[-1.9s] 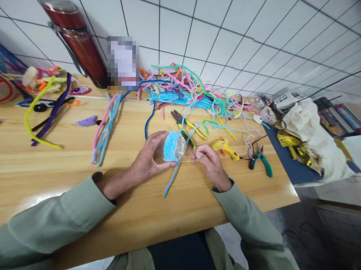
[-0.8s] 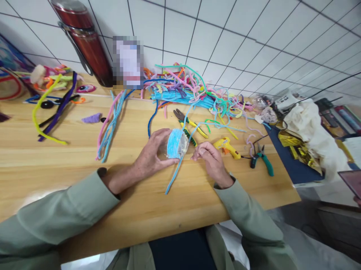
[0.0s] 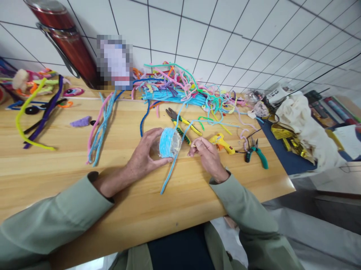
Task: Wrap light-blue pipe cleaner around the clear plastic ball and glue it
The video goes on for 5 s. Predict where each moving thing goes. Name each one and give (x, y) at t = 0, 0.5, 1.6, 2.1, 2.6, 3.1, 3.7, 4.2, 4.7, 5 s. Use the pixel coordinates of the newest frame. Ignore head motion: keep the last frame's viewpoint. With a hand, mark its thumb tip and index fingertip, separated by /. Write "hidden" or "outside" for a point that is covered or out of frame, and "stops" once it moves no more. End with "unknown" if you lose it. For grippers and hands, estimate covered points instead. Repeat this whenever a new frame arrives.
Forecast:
right hand: (197, 140)/(193, 147) (197, 140)/(199, 149) (190, 149)/(191, 152) (196, 144)/(195, 148) (190, 151)/(194, 152) (192, 149)/(193, 153) (190, 147)/(192, 150) (189, 149)/(190, 151) (193, 146)/(192, 149) (191, 152)/(194, 152)

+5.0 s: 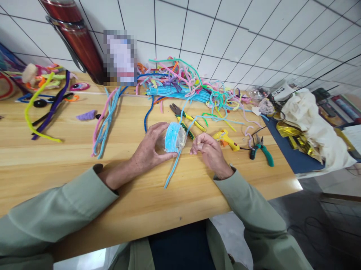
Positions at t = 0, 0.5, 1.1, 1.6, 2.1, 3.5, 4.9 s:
left hand: (176, 154)/(170, 125) (176, 158)/(166, 122) (172, 150)/(163, 123) (187, 165)/(181, 173) (181, 166)/(177, 172) (179, 168)/(175, 174) (181, 169)/(178, 175)
right hand: (196, 146)/(198, 146) (197, 144)/(195, 143) (198, 146)/(199, 145) (196, 160)/(188, 152) (190, 169)/(178, 163) (184, 165)/(178, 166) (186, 166)/(182, 167)

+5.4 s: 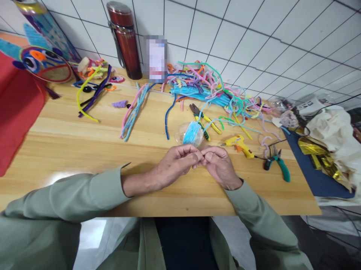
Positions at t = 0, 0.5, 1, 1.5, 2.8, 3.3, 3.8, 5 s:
left hand: (203, 157)/(199, 163) (200, 159)/(196, 164) (197, 160)/(193, 164) (199, 162)/(193, 166) (161, 107)/(157, 99) (208, 148)/(195, 152) (207, 145)/(196, 152) (198, 147)/(199, 151)
right hand: (206, 155)/(202, 154) (203, 158)/(202, 158) (201, 157)/(198, 160) (200, 160)/(197, 163) (220, 147)/(217, 149) (208, 158)/(205, 142) (204, 160)/(199, 144) (202, 162)/(200, 143)

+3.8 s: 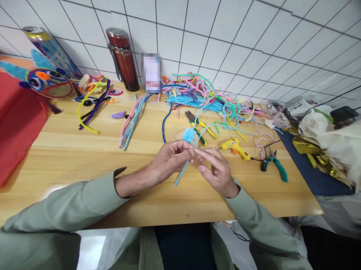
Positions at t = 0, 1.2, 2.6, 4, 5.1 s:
left hand: (201, 150)/(192, 158) (193, 152)/(194, 156) (186, 153)/(184, 156) (156, 120)/(156, 124) (208, 156)/(197, 162)
right hand: (200, 165)/(193, 150) (198, 167)/(194, 148) (194, 173)/(191, 148) (198, 162)/(197, 149) (205, 157)/(203, 159)

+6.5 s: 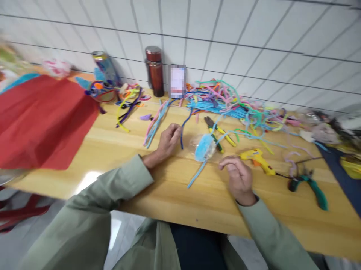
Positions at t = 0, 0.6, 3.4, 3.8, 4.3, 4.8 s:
left hand: (181, 128)/(178, 134) (182, 133)/(181, 137) (145, 233)/(142, 237) (191, 142)/(188, 133) (202, 158)/(204, 134) (203, 161)/(204, 134)
right hand: (226, 164)/(218, 168) (223, 159)/(219, 163) (218, 152)/(217, 152) (221, 151)/(220, 149) (214, 156)/(213, 149) (214, 157)/(214, 147)

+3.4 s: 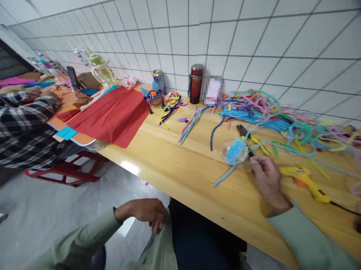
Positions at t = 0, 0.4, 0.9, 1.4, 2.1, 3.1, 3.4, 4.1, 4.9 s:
clear plastic ball wrapped in light-blue pipe cleaner: (234, 151) (234, 151) (233, 150) (233, 150) (232, 149) (231, 146) (230, 146) (224, 143) (223, 141)
left hand: (171, 213)/(167, 216) (224, 142)/(221, 135) (232, 160)/(236, 139) (232, 164)/(236, 138) (233, 163)/(234, 137) (234, 159)/(230, 135) (231, 155)/(230, 134) (220, 142)/(220, 135) (222, 142)/(218, 131)
right hand: (250, 160)/(248, 160) (252, 158)/(251, 157) (244, 162)/(244, 155) (245, 162)/(245, 153) (242, 160)/(244, 149) (240, 163)/(245, 148) (239, 164)/(244, 148) (245, 164)/(251, 149) (234, 163)/(237, 150)

